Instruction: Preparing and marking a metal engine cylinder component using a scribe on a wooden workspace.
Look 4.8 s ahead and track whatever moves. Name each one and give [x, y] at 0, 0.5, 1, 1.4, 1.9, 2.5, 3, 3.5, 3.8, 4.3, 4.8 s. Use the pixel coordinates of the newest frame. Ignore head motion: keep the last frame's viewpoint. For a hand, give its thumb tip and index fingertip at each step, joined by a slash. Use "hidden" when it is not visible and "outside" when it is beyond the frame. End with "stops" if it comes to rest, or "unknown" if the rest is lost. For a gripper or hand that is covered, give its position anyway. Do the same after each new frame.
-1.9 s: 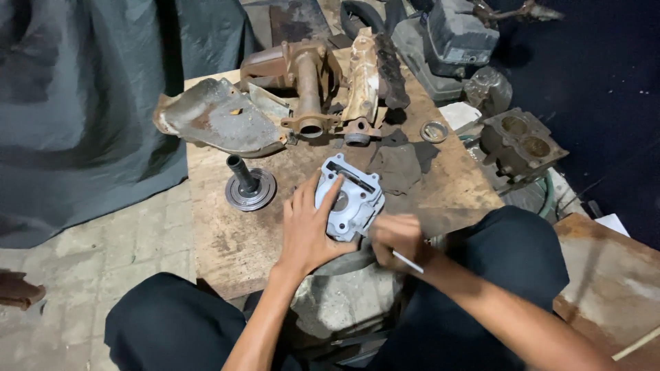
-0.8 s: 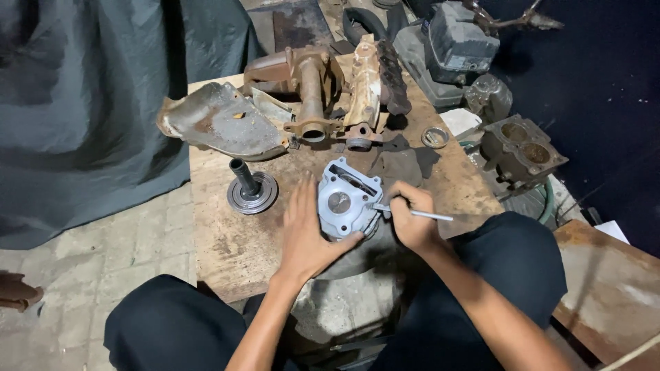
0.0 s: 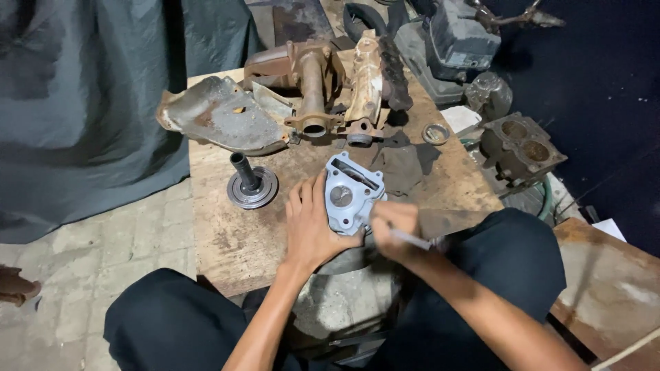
thin metal scribe: [397, 234] [409, 216] [397, 242] [410, 221] [404, 205] [420, 219] [417, 219] [422, 210] [411, 204] [392, 209] [390, 210]
left hand: [362, 237]/[325, 171] [365, 238]/[328, 172] [362, 238]/[326, 174] [366, 239]/[327, 175] [368, 239]/[325, 176] [367, 247]/[327, 178] [368, 236]/[344, 183] [307, 203]/[315, 223] [371, 238]/[325, 176] [362, 238]/[323, 173] [361, 239]/[325, 174]
right hand: [379, 214]/[381, 235] [398, 194]/[399, 215] [376, 218]/[384, 240] [391, 198]/[398, 224] [387, 193]/[388, 213] [395, 205]/[398, 219] [394, 210]/[387, 204] [400, 201]/[395, 196] [396, 192]/[391, 205] [375, 202]/[361, 212] [376, 196]/[362, 209]

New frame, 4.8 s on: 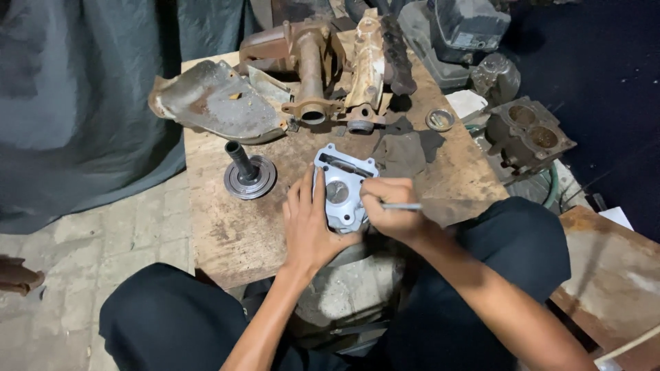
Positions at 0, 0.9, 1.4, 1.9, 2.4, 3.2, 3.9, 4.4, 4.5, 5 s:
thin metal scribe: [389, 206] [393, 227] [393, 219] [394, 236] [397, 218] [397, 216] [381, 213] [387, 202] [383, 209] [389, 225]
right hand: [374, 191]/[359, 204] [375, 204]/[372, 228] [370, 191]/[376, 220] [362, 211]/[375, 236] [372, 185]/[371, 214] [378, 200]/[369, 215] [372, 198]/[359, 216] [372, 190]/[360, 205] [369, 193]/[352, 208] [369, 207]/[364, 228]

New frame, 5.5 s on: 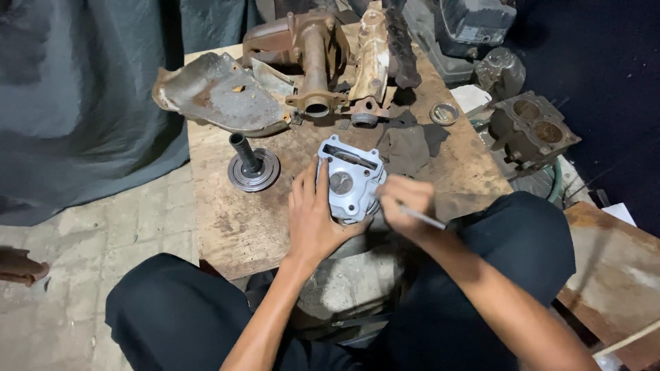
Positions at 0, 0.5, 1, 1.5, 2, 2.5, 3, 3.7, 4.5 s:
right hand: [387, 186]/[383, 207] [376, 188]/[371, 207] [377, 203]/[378, 212] [377, 199]/[379, 221] [388, 187]/[382, 203] [394, 179]/[386, 199] [391, 193]/[387, 214] [393, 190]/[386, 195] [397, 193]/[392, 208]

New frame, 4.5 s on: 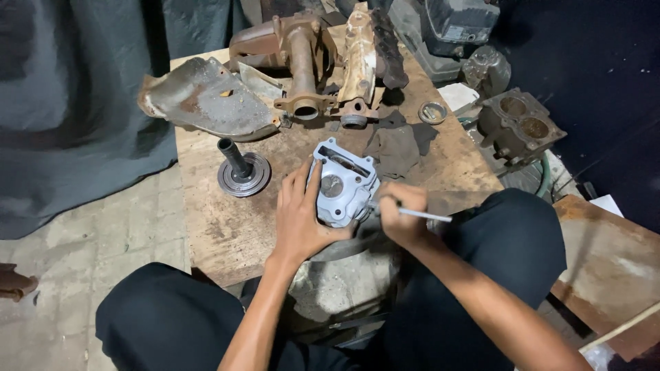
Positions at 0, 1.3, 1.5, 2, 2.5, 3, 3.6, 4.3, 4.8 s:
thin metal scribe: [409, 212] [414, 189] [403, 196] [417, 181] [423, 194] [405, 196] [397, 201] [409, 190] [402, 199]
right hand: [387, 195]/[383, 211] [394, 180]/[385, 189] [381, 191]/[373, 204] [395, 176]/[387, 188] [401, 176]/[394, 194] [384, 187]/[379, 204] [380, 191]/[377, 209] [388, 183]/[382, 199] [378, 191]/[373, 207]

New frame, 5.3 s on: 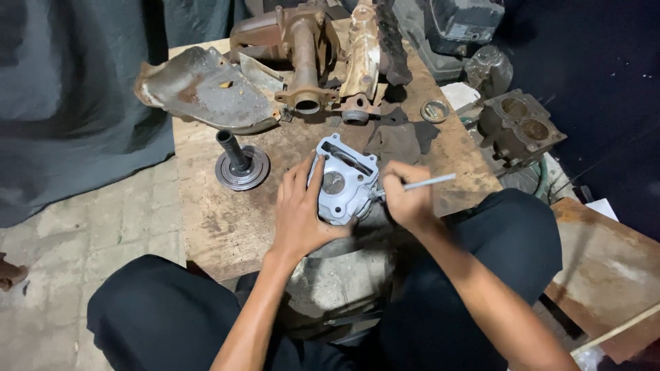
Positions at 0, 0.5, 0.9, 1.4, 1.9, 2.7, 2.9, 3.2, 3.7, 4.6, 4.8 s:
thin metal scribe: [412, 185] [418, 173] [415, 191] [406, 203] [408, 186] [402, 191] [403, 196] [395, 197] [407, 187] [412, 187] [414, 187]
right hand: [389, 178]/[385, 193] [396, 168]/[392, 182] [393, 178]/[388, 195] [384, 190]/[376, 207] [386, 183]/[377, 195] [379, 186]/[372, 200] [381, 188]/[375, 204] [375, 192]/[368, 207] [384, 179]/[378, 194] [390, 175]/[387, 191] [393, 174]/[389, 189]

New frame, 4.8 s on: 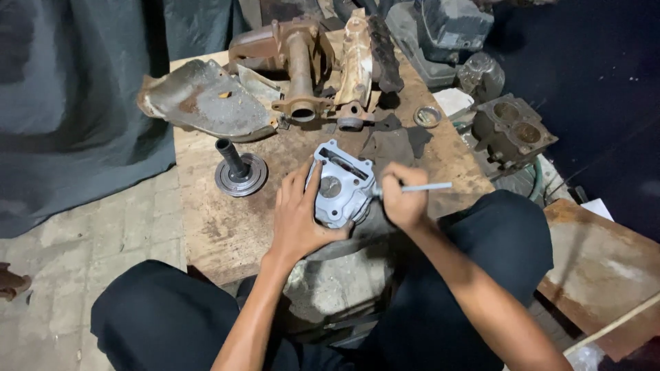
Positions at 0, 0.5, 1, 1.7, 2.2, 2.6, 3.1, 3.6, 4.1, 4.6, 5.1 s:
thin metal scribe: [410, 189] [409, 193] [426, 178] [402, 212] [406, 205] [401, 216] [403, 206] [403, 202] [379, 203] [385, 184] [374, 197]
right hand: [389, 177]/[386, 192] [386, 187]/[380, 203] [400, 173]/[393, 186] [381, 195]/[376, 214] [385, 187]/[377, 203] [379, 196]/[370, 214] [381, 187]/[373, 206] [383, 180]/[375, 200] [366, 187]/[363, 209] [367, 178]/[359, 192] [357, 186]/[341, 200]

